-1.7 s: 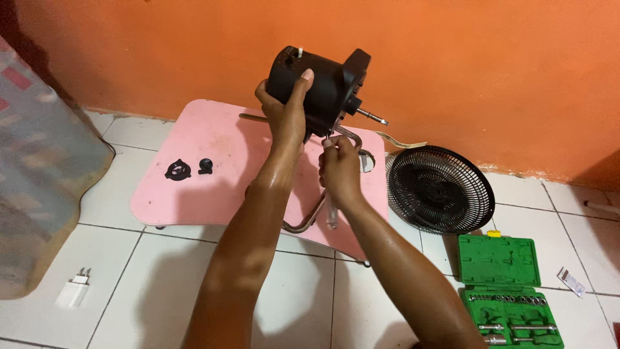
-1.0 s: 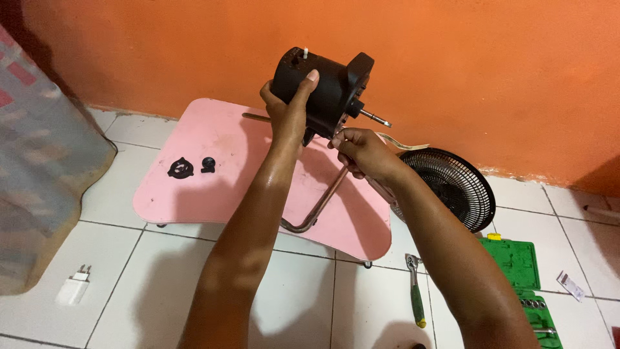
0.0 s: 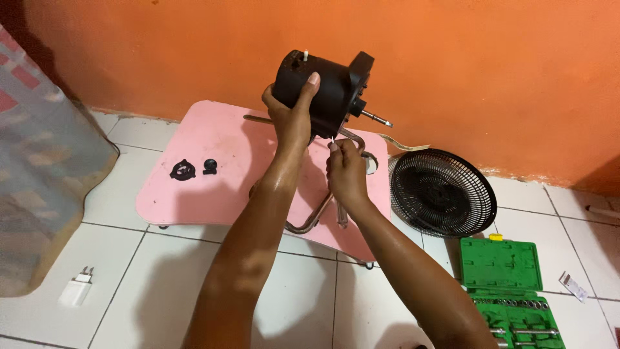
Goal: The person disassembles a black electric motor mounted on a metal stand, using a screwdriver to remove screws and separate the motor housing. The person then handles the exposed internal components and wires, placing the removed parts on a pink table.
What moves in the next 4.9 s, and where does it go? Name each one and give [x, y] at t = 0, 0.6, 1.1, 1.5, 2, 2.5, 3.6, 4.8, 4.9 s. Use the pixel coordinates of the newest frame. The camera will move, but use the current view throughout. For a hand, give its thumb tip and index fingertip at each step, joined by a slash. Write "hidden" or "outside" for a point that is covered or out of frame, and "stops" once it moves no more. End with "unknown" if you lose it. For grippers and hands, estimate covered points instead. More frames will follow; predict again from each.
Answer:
black vented motor cover: [355, 90] [357, 92] [356, 90] [353, 91] [353, 91] [353, 91] [365, 102] [356, 104] [354, 105]
clear-handled screwdriver with red collar: [338, 184] [357, 176] [374, 165] [375, 166] [366, 161] [368, 157] [362, 177] [370, 170] [371, 170]
left hand: [314, 76]/[282, 80] [313, 77]/[283, 80] [315, 79]/[285, 85] [314, 129]/[313, 130] [331, 142]/[328, 137] [335, 144]/[332, 140] [353, 137]/[352, 116] [331, 126]/[302, 79] [330, 117]/[283, 69]
right hand: [333, 145]/[331, 152] [335, 139]/[333, 151] [341, 140]/[339, 151] [339, 138]/[338, 150] [334, 137]/[336, 142] [341, 142]/[345, 142] [336, 142]/[342, 121] [337, 149]/[371, 95] [337, 149]/[373, 94]

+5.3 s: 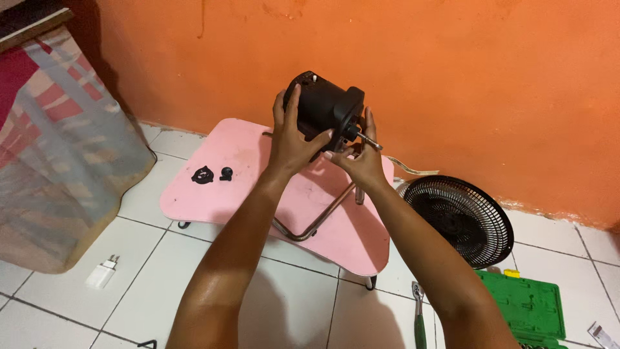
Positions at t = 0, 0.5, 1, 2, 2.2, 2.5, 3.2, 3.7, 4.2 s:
clear-handled screwdriver with red collar: [359, 179] [359, 180] [359, 180] [354, 209] [347, 207] [323, 191] [301, 181] [286, 178] [320, 187]
left hand: [331, 135]/[295, 84] [331, 134]/[295, 84] [329, 130]/[292, 90] [340, 176]/[347, 185] [331, 179]/[333, 188] [304, 176]/[307, 176] [295, 168]/[302, 176] [279, 157]/[287, 164] [295, 188]/[301, 187]
right hand: [326, 155]/[371, 107] [332, 154]/[372, 110] [334, 156]/[370, 109] [340, 180]/[334, 190] [330, 185]/[325, 186] [312, 180]/[309, 177] [305, 187]/[309, 193] [313, 190]/[316, 187] [324, 193]/[319, 180]

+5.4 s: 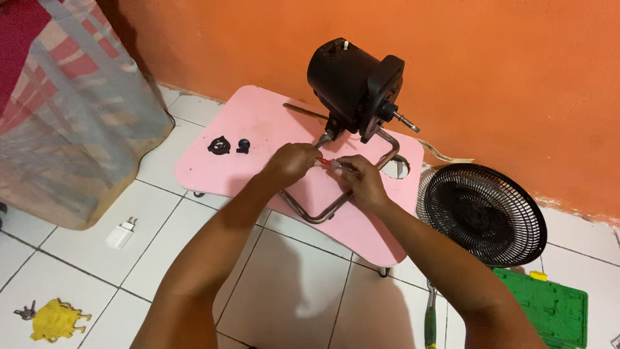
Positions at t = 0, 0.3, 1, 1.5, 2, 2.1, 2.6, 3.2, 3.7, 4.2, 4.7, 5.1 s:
black fan motor on metal stand: [343, 79] [343, 79] [343, 79] [332, 82] [326, 78] [328, 74] [323, 78] [337, 41] [357, 71] [356, 75] [374, 76] [379, 77]
black vented motor cover: [382, 98] [382, 98] [382, 98] [368, 101] [355, 101] [359, 95] [349, 104] [352, 75] [334, 92] [329, 95] [344, 96] [333, 94]
clear-handled screwdriver with red collar: [334, 166] [335, 166] [346, 163] [389, 155] [402, 158] [411, 148] [384, 76] [400, 49] [391, 103] [393, 115] [395, 119] [397, 118]
left hand: [314, 162]/[317, 161] [323, 165]/[317, 165] [333, 169]/[334, 147] [345, 198]/[340, 191] [336, 193]/[337, 179] [341, 159]/[324, 143] [323, 85]/[295, 74] [314, 45]/[310, 35] [316, 50]/[339, 61] [296, 38]/[306, 56] [373, 98]/[332, 41] [356, 99]/[313, 50]
right hand: [342, 172]/[337, 164] [343, 173]/[335, 166] [356, 171]/[349, 160] [388, 160]/[394, 156] [397, 161]/[404, 162] [399, 152]/[403, 157] [377, 81]/[360, 85] [388, 48]/[372, 51] [376, 95]/[369, 93] [376, 114]/[372, 109] [381, 126]/[388, 128] [379, 125]/[383, 129]

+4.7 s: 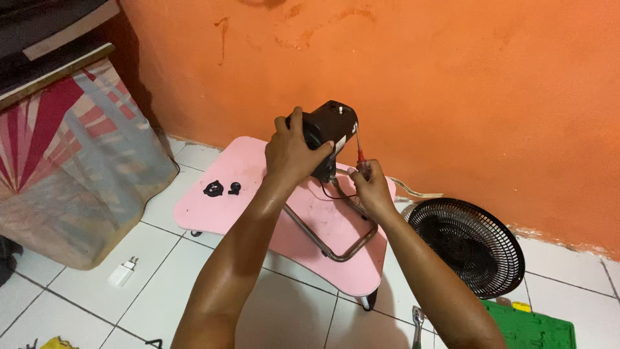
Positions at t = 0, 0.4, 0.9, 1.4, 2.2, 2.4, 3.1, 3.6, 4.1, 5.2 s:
black vented motor cover: [310, 145] [301, 144] [293, 147] [299, 145] [294, 152] [298, 148] [300, 148] [294, 147] [292, 148] [287, 148]
clear-handled screwdriver with red collar: [362, 162] [362, 161] [347, 156] [353, 149] [354, 149] [352, 151] [341, 152] [327, 149] [329, 147] [326, 152]
left hand: [333, 147]/[297, 105] [318, 148]/[282, 112] [279, 132]/[276, 122] [289, 131]/[287, 118] [285, 150]/[274, 122] [284, 146]/[262, 122] [293, 159]/[278, 118] [295, 172]/[269, 123] [297, 171]/[268, 129] [290, 168]/[255, 129]
right hand: [350, 168]/[358, 170] [346, 168]/[352, 171] [329, 163]/[331, 165] [333, 146]/[344, 145] [336, 149]/[342, 155] [338, 154]/[342, 159] [327, 160]/[332, 152] [314, 158]/[322, 149] [313, 155]/[318, 152] [314, 163]/[316, 156]

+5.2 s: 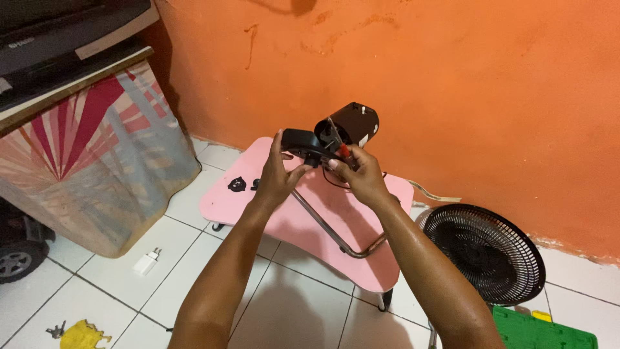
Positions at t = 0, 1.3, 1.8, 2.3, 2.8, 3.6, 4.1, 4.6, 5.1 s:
black vented motor cover: [309, 148] [313, 171] [326, 183] [331, 198] [356, 200] stops
clear-handled screwdriver with red collar: [346, 153] [350, 163] [361, 171] [369, 174] [364, 170] [360, 159] [359, 160] [347, 159] [335, 163]
left hand: [310, 168]/[280, 130] [318, 181]/[300, 163] [319, 202]/[311, 177] [330, 188]/[330, 180] [337, 194]/[326, 177] [338, 199]/[330, 175] [338, 199]/[330, 175] [340, 202]/[333, 177] [341, 198]/[335, 177]
right hand: [334, 163]/[335, 157] [346, 177]/[338, 167] [357, 185]/[348, 178] [361, 182]/[356, 170] [376, 176]/[377, 168] [368, 152]/[377, 139] [367, 153]/[375, 140] [342, 153]/[358, 145] [331, 150]/[343, 139]

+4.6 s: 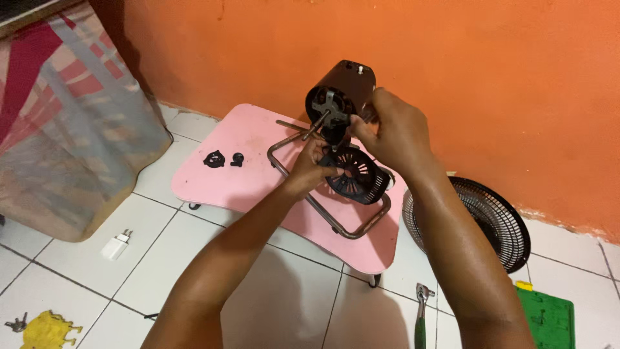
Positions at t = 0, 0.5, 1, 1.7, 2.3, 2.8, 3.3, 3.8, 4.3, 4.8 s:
clear-handled screwdriver with red collar: [357, 124] [342, 130] [344, 127] [341, 127] [343, 131] [344, 129] [341, 127] [341, 127] [345, 129] [348, 131]
left hand: [339, 172]/[331, 144] [342, 168]/[333, 144] [340, 167]/[334, 145] [339, 167]/[335, 143] [336, 170]/[332, 146] [336, 168]/[333, 144] [337, 169]/[332, 143] [337, 168]/[333, 144] [338, 154]/[331, 144] [338, 152]/[330, 145]
right hand: [352, 118]/[371, 107] [338, 114]/[351, 101] [343, 116]/[344, 110] [340, 109]/[348, 100] [339, 111]/[346, 97] [339, 115]/[354, 103] [337, 121]/[342, 96] [339, 114]/[345, 96] [349, 112]/[355, 96] [349, 111]/[365, 106]

